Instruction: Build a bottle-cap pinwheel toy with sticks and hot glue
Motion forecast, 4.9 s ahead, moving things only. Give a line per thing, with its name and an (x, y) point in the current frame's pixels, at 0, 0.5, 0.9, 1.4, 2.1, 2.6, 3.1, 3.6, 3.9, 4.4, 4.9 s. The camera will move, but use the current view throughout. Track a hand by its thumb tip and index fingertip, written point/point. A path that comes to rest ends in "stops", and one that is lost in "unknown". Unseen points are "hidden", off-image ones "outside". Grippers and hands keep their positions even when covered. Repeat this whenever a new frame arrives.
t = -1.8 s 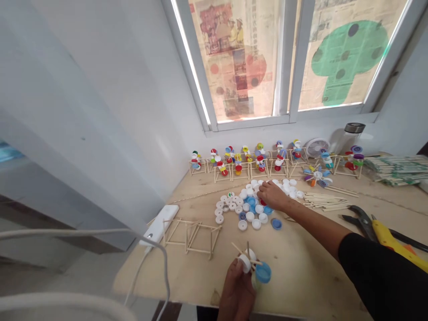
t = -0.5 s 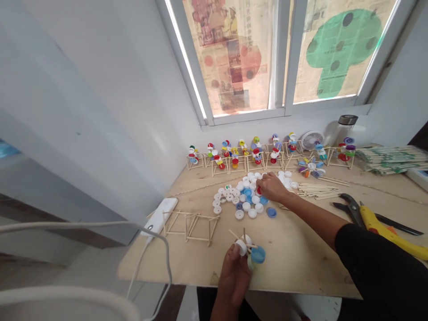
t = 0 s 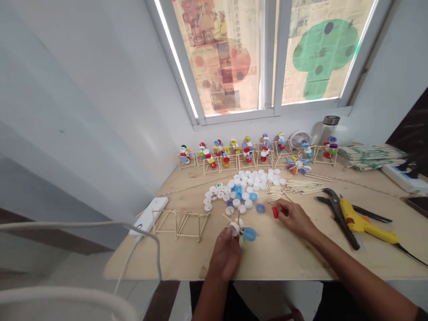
partly built bottle-cap and stick pinwheel: (238, 230) (247, 213) (251, 215) (251, 216) (252, 206) (251, 194) (252, 195) (258, 201) (261, 204) (259, 200) (257, 197)
red bottle cap: (276, 212) (274, 224) (273, 224) (273, 223) (274, 207) (267, 205) (265, 217) (269, 213) stops
left hand: (232, 227)/(233, 226) (241, 213)/(242, 211) (244, 214)/(244, 210) (245, 214)/(245, 210) (245, 205)/(246, 204) (246, 191)/(246, 192) (246, 192)/(246, 193) (254, 198)/(255, 195) (258, 201)/(259, 199) (256, 197)/(259, 196) (253, 194)/(255, 195)
right hand: (278, 214)/(274, 217) (280, 229)/(275, 229) (281, 230)/(275, 230) (281, 230)/(275, 231) (279, 212)/(274, 213) (273, 206)/(267, 207) (269, 213)/(266, 216) (271, 211)/(269, 213) (278, 208)/(275, 211) (277, 209)/(274, 212) (270, 214)/(269, 212)

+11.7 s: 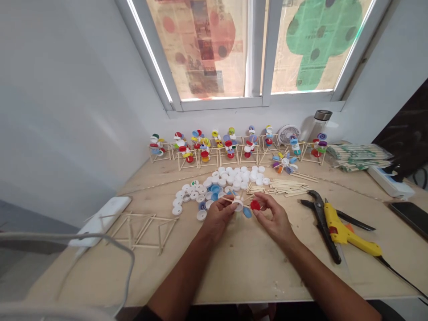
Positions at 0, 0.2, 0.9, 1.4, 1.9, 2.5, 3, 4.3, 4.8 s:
partly built bottle-cap and stick pinwheel: (239, 205) (240, 206) (237, 204) (231, 201) (235, 204) stops
red bottle cap: (255, 206) (255, 207) (256, 206) (250, 217) stops
left hand: (237, 205)/(235, 198) (239, 207)/(237, 200) (234, 203)/(233, 198) (227, 200)/(227, 196) (231, 202)/(230, 198) (230, 202)/(230, 199) (234, 203)/(234, 200) (231, 201)/(231, 200) (231, 201)/(230, 200)
right hand: (255, 211)/(254, 195) (254, 213)/(253, 194) (256, 208)/(256, 193) (251, 222)/(243, 212) (249, 219)/(244, 212) (251, 215)/(246, 216) (286, 178)/(282, 179) (358, 244)/(346, 227) (354, 244)/(340, 224)

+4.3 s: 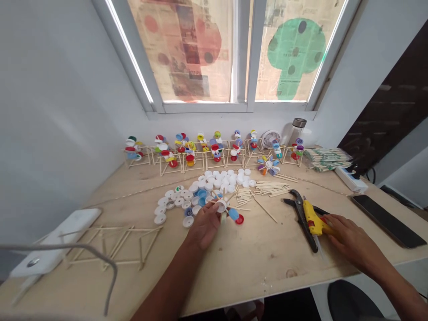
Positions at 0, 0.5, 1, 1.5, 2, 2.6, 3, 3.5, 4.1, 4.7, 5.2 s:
partly built bottle-cap and stick pinwheel: (225, 208) (224, 208) (220, 209) (221, 210) (219, 206) (219, 204) (220, 205) (218, 202) stops
yellow hot glue gun: (314, 220) (314, 220) (322, 219) (311, 216) (260, 189) (265, 190) (266, 190) (261, 195) (255, 201) (253, 205) (253, 205)
left hand: (220, 204)/(220, 203) (220, 204)/(219, 203) (218, 205)/(216, 203) (218, 207)/(216, 202) (216, 203)/(215, 201) (215, 201)/(214, 198) (216, 203)/(214, 198) (214, 201)/(211, 196) stops
right hand: (330, 233)/(321, 220) (328, 233)/(316, 218) (329, 231)/(325, 220) (297, 226)/(293, 217) (249, 192)/(249, 195) (258, 198)/(257, 199) (258, 198)/(258, 194) (252, 200)/(250, 201) (247, 210)/(245, 209) stops

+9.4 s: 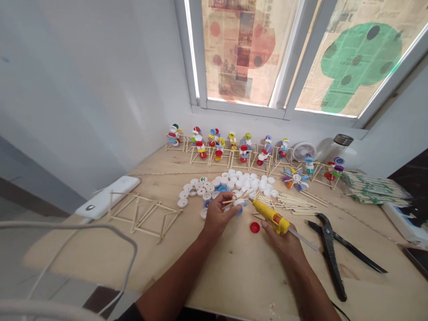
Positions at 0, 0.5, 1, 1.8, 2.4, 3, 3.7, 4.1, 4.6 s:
partly built bottle-cap and stick pinwheel: (239, 202) (240, 203) (240, 203) (240, 203) (239, 203) (238, 202) (238, 202) (241, 205) (241, 212)
yellow hot glue gun: (272, 218) (271, 218) (271, 218) (272, 217) (274, 217) (275, 216) (292, 210) (294, 246) (286, 247)
right hand: (262, 221)/(263, 219) (262, 222)/(262, 219) (263, 222)/(263, 221) (262, 222)/(263, 222) (264, 220)/(265, 223) (265, 219)/(267, 221) (281, 213)/(282, 213) (299, 253)/(296, 254) (297, 253)/(291, 252)

